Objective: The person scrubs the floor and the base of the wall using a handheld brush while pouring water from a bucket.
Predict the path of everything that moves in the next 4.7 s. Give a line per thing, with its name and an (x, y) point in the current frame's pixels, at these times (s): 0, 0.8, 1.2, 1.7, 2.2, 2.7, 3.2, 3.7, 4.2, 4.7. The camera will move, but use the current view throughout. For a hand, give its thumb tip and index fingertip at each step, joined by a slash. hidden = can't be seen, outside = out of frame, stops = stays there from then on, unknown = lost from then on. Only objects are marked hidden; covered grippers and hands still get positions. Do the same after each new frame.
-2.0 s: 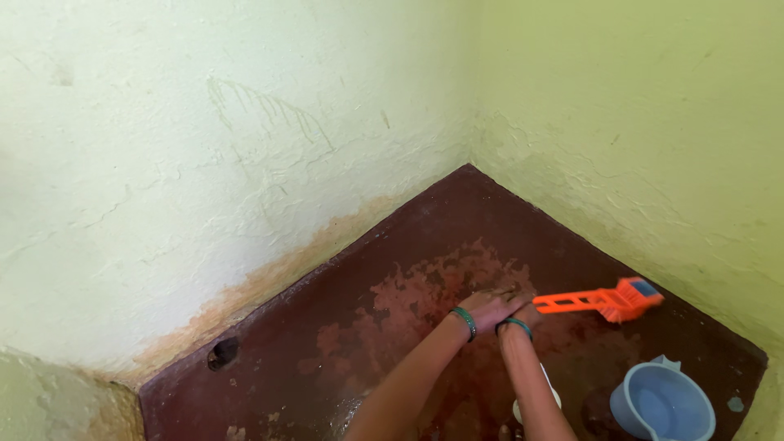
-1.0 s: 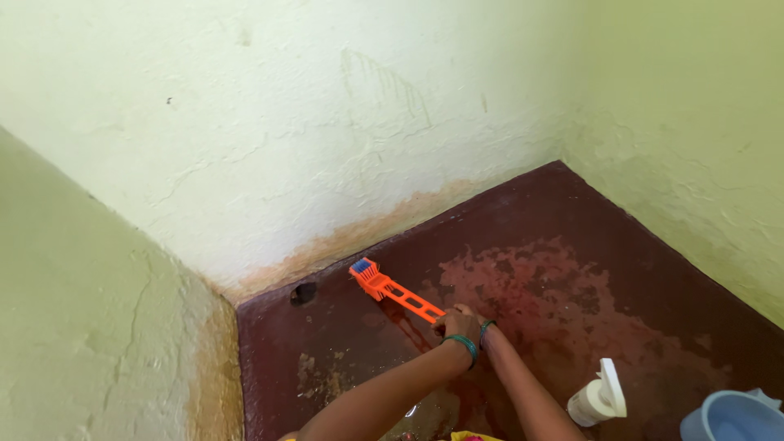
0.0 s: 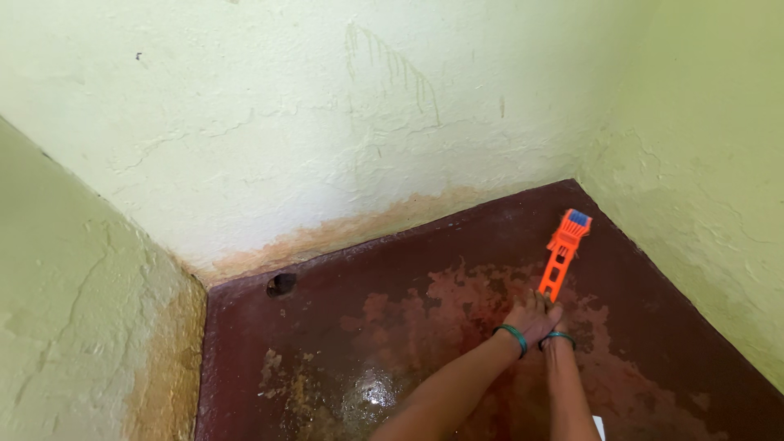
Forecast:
orange scrub brush with blue tip: (559, 261) (395, 294) (368, 316) (536, 292) (472, 287) (360, 315) (371, 300) (397, 291) (414, 314) (427, 274)
left hand: (544, 324)/(554, 303) (415, 367)/(409, 334) (427, 378)/(424, 357) (510, 362)/(523, 336) (460, 336)/(461, 305) (363, 364)/(358, 332) (394, 322)/(389, 297) (429, 328)/(420, 302) (430, 366)/(425, 329) (427, 356)/(430, 326)
right hand: (554, 291)/(535, 283) (412, 325)/(405, 331) (420, 335)/(416, 343) (522, 315)/(514, 320) (465, 297)/(453, 308) (344, 345)/(351, 301) (380, 324)/(388, 306) (427, 315)/(423, 307) (428, 342)/(426, 335) (428, 338)/(425, 322)

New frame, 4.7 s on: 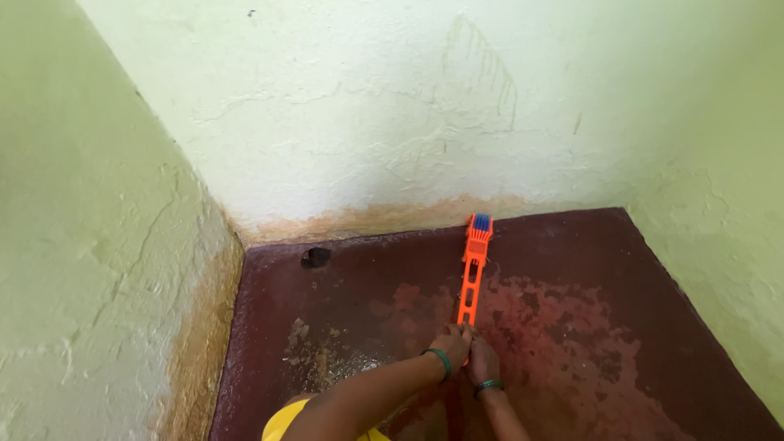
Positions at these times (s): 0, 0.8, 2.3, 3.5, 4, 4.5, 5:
orange scrub brush with blue tip: (472, 279) (504, 306) (531, 299) (617, 268) (641, 318) (612, 310) (630, 273)
left hand: (457, 359)/(464, 330) (496, 359)/(508, 331) (500, 337)/(510, 313) (581, 330)/(602, 298) (605, 337)/(625, 325) (590, 342)/(624, 313) (619, 325)/(642, 300)
right hand: (465, 342)/(463, 326) (500, 345)/(495, 336) (503, 330)/(505, 317) (596, 318)/(600, 298) (599, 338)/(602, 336) (578, 333)/(589, 313) (610, 326)/(614, 314)

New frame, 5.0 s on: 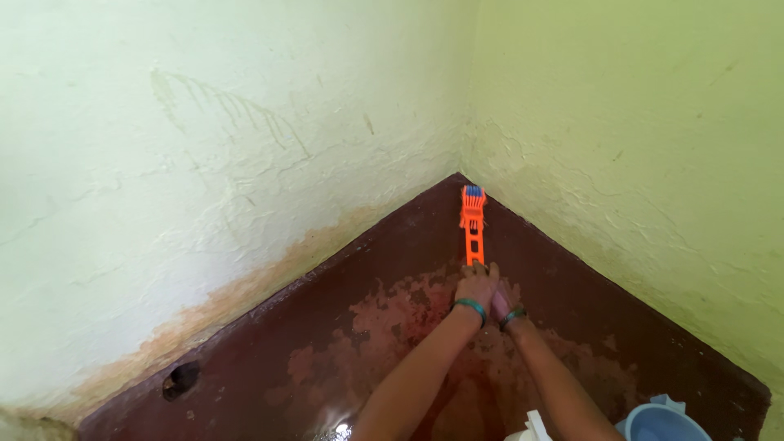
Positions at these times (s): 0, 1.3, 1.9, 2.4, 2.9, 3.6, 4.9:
orange scrub brush with blue tip: (474, 239) (460, 289) (494, 253) (563, 315) (570, 331) (469, 279) (476, 285)
left hand: (483, 292)/(490, 260) (449, 337)/(450, 308) (485, 321)/(494, 283) (509, 344)/(537, 326) (506, 322)/(523, 312) (453, 319)/(460, 300) (456, 311)/(460, 289)
right hand: (480, 293)/(481, 279) (450, 316)/(450, 318) (496, 314)/(489, 292) (518, 342)/(524, 331) (500, 322)/(508, 317) (455, 314)/(458, 301) (457, 308)/(461, 288)

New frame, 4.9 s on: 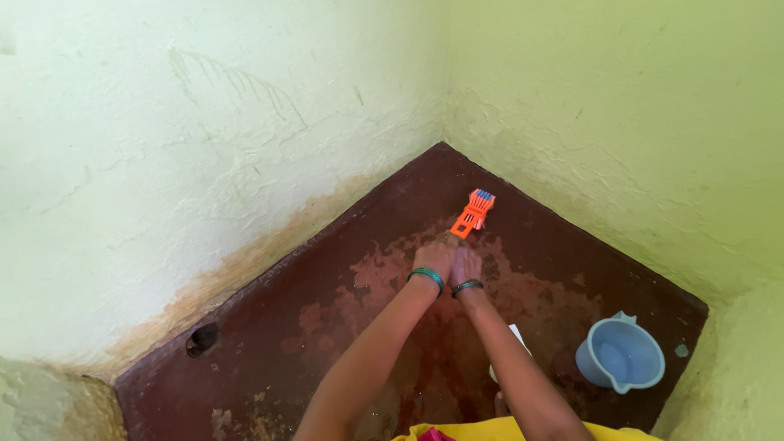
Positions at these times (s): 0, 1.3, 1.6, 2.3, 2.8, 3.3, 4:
orange scrub brush with blue tip: (462, 228) (447, 205) (376, 213) (269, 324) (400, 260) (480, 255) (271, 333)
left hand: (445, 252)/(448, 233) (421, 236)/(421, 220) (372, 251)/(366, 238) (288, 368)/(274, 357) (402, 290)/(400, 283) (441, 282)/(437, 272) (307, 369)/(286, 369)
right hand: (446, 249)/(449, 233) (420, 234)/(420, 225) (364, 249)/(360, 235) (288, 351)/(285, 342) (392, 295)/(390, 282) (441, 272)/(434, 262) (294, 358)/(288, 347)

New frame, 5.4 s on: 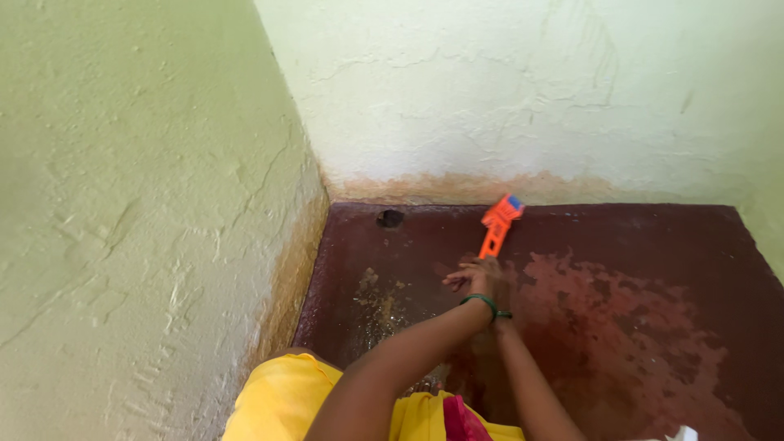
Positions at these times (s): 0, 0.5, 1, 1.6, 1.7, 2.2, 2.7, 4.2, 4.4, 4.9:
orange scrub brush with blue tip: (492, 241) (436, 241) (424, 243) (587, 266) (615, 280) (522, 251) (464, 253) (613, 257) (552, 245) (590, 249)
left hand: (480, 277)/(481, 254) (420, 310)/(396, 295) (434, 301)/(422, 295) (565, 318)/(563, 297) (574, 320)/(572, 303) (500, 300)/(497, 282) (476, 311)/(465, 299) (545, 311)/(539, 296) (506, 343)/(498, 315) (576, 337)/(556, 318)
right hand: (474, 274)/(470, 264) (421, 275)/(416, 265) (431, 276)/(421, 272) (565, 299)/(567, 291) (570, 303)/(578, 289) (508, 283)/(500, 272) (480, 292)/(472, 274) (570, 293)/(570, 284) (529, 301)/(524, 291) (580, 308)/(571, 297)

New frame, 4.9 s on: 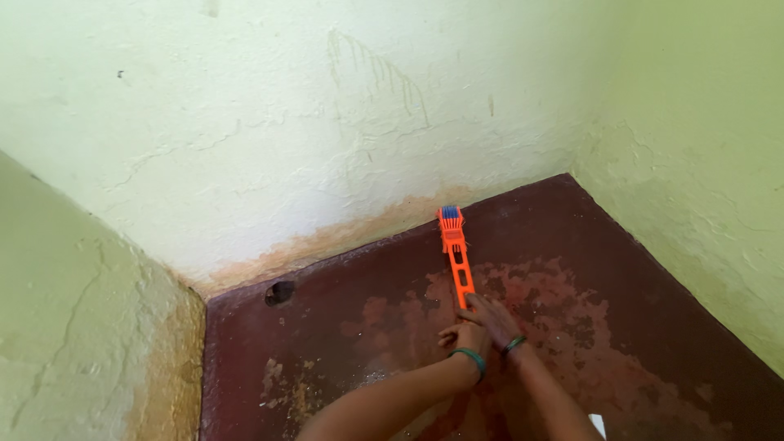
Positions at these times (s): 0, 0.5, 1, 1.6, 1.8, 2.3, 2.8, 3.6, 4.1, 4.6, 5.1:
orange scrub brush with blue tip: (459, 263) (564, 244) (575, 245) (497, 221) (487, 247) (522, 282) (560, 243) (614, 253) (677, 325) (744, 397) outside
left hand: (476, 356)/(453, 345) (540, 307)/(533, 294) (526, 287)/(519, 272) (488, 281)/(479, 256) (485, 322)/(473, 292) (547, 375)/(531, 336) (560, 329)/(552, 290) (620, 322)/(610, 304) (655, 363)/(647, 362) (690, 392)/(699, 400) (702, 400)/(700, 391)
right hand: (472, 322)/(462, 315) (548, 295)/(541, 281) (533, 286)/(533, 262) (485, 277)/(472, 260) (494, 296)/(483, 267) (537, 330)/(523, 336) (563, 289)/(557, 296) (617, 292)/(613, 299) (648, 352)/(639, 358) (702, 393)/(682, 385) (720, 402)/(695, 387)

